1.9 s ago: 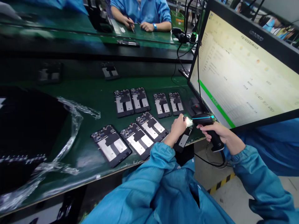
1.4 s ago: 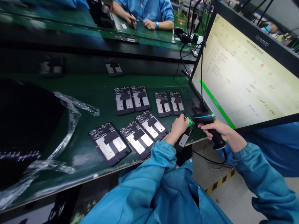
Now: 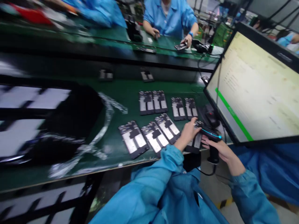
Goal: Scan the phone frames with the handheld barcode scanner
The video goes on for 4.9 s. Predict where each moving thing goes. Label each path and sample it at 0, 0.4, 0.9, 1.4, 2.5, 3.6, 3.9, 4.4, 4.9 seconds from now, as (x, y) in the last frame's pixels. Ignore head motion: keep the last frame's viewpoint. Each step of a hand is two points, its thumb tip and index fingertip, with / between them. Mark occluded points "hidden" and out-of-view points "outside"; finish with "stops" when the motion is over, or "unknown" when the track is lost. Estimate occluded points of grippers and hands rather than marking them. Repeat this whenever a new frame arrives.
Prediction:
black handheld barcode scanner: (212, 137) (212, 135) (212, 134) (212, 132) (216, 130) (214, 129) (211, 111) (207, 116) (202, 121)
black phone frame: (195, 138) (196, 145) (200, 143) (204, 139) (202, 143) (202, 130) (187, 104) (194, 73) (194, 73)
black phone frame: (147, 76) (147, 76) (147, 76) (147, 76) (147, 76) (147, 76) (147, 76) (168, 69) (165, 81)
flat silver phone battery: hidden hidden hidden hidden (202, 141) (202, 133) (188, 106) (195, 74) (195, 74)
left hand: (203, 129)/(201, 120) (203, 133)/(203, 130) unknown

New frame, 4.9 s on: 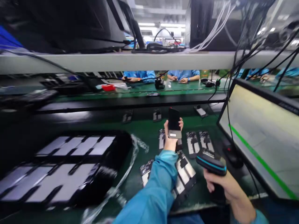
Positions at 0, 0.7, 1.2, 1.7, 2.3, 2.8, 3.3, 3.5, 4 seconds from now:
black handheld barcode scanner: (212, 166) (209, 183) (194, 174) (192, 177) (192, 181) (190, 182) (183, 176) (185, 174) (193, 179)
black phone frame: (174, 123) (188, 157) (179, 151) (179, 152) (177, 155) (176, 153) (175, 152) (174, 151) (176, 154)
left hand: (171, 120)/(180, 121) (191, 143)/(191, 144) (186, 142)/(185, 142) (184, 143)/(182, 146) (181, 142)/(179, 143) unknown
right hand: (204, 178)/(204, 179) (197, 195)/(200, 182) (188, 183)/(189, 175) (185, 185)/(186, 177) (184, 190)/(186, 181) (180, 191)/(183, 178) (173, 186)/(177, 173) (174, 185)/(179, 174) (180, 189)/(187, 181)

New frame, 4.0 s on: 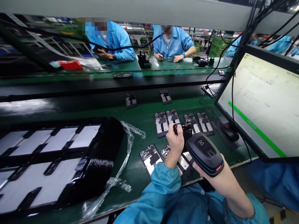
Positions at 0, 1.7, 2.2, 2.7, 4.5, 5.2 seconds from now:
black handheld barcode scanner: (205, 154) (232, 151) (228, 148) (224, 145) (235, 149) (217, 145)
black phone frame: (184, 134) (205, 148) (208, 150) (212, 152) (205, 93) (205, 93)
black phone frame: (165, 96) (165, 96) (165, 96) (165, 96) (184, 90) (181, 118)
flat silver phone battery: hidden hidden hidden (160, 130) (205, 95) (205, 95)
left hand: (178, 125)/(179, 129) (217, 141)/(210, 130) unknown
right hand: (195, 164)/(198, 156) (230, 155)/(223, 147) unknown

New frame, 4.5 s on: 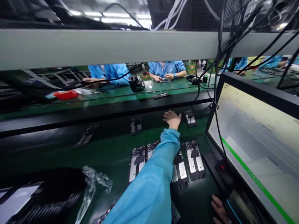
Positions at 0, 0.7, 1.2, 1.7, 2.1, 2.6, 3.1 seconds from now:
black handheld barcode scanner: (237, 208) outside outside outside outside outside outside
black phone frame: (171, 116) (154, 164) (158, 190) (152, 200) (152, 193) (145, 195) (141, 199)
left hand: (184, 116)/(175, 113) (144, 171)/(158, 151) (161, 177)/(164, 175) (157, 178)/(160, 177) (156, 174)/(159, 170) (134, 189)/(142, 198) (135, 189)/(138, 198)
right hand: (220, 205)/(211, 199) outside outside outside outside outside outside

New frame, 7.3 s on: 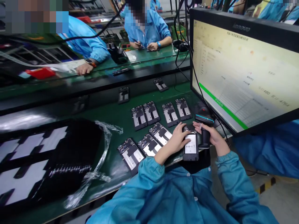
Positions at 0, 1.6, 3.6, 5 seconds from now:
black handheld barcode scanner: (205, 123) (188, 108) (169, 149) (159, 136)
black phone frame: (190, 144) (182, 78) (182, 78) hidden
black phone frame: (160, 85) (166, 82) (161, 120) (170, 117)
flat silver phone battery: (190, 144) (184, 83) hidden hidden
left hand: (189, 139)/(192, 133) (166, 75)/(164, 75) (147, 113)/(162, 107) (155, 113)/(159, 121)
right hand: (200, 124)/(196, 123) (190, 113)/(190, 105) (156, 162)/(168, 168) (156, 147)/(152, 135)

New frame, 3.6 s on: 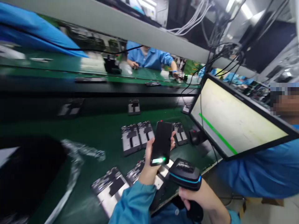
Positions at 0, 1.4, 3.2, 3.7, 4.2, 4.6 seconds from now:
black handheld barcode scanner: (185, 177) (176, 162) (204, 170) (206, 175) (201, 176) (196, 178)
black phone frame: (162, 143) (169, 138) (185, 146) (195, 145) (193, 145) (192, 145)
left hand: (157, 137)/(169, 130) (166, 137)/(167, 146) (176, 142)/(175, 147) (184, 142)/(182, 148) (184, 141)/(181, 146) (184, 141)/(181, 144)
right hand: (177, 192)/(183, 199) (172, 174)/(168, 161) (193, 179)/(196, 170) (199, 184)/(199, 175) unknown

